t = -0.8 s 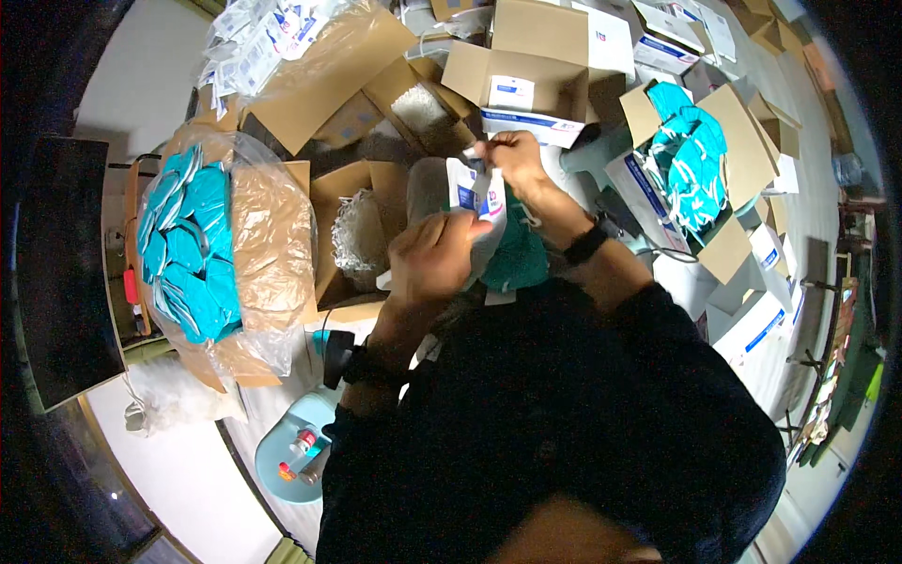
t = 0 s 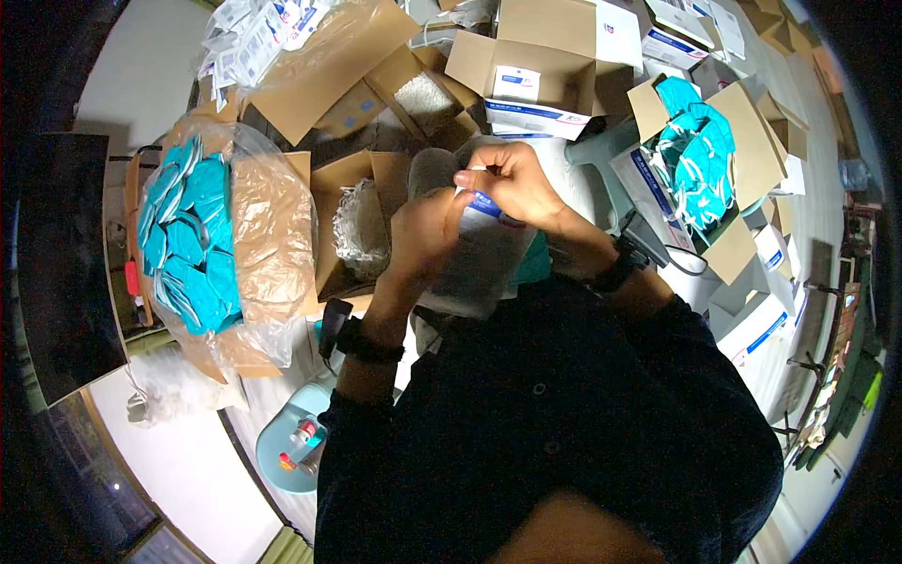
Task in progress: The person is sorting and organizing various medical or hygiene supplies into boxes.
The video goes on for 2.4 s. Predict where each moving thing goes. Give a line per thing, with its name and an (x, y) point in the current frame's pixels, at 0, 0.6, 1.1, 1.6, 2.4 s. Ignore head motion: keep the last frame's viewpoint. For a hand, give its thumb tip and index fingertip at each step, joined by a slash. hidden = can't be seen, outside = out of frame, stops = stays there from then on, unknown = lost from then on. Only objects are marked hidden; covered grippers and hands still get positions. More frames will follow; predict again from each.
white printed plastic mask pouch: (472, 254) (503, 264) (455, 245) (475, 290) (547, 121)
left hand: (469, 202)/(455, 206) (463, 219)/(460, 225) (424, 215)/(443, 233) (409, 196)/(448, 208) (500, 304)/(514, 265)
right hand: (458, 180)/(469, 188) (508, 157)/(515, 155) (503, 276)/(481, 241) (552, 253)/(533, 243) (619, 108)/(606, 129)

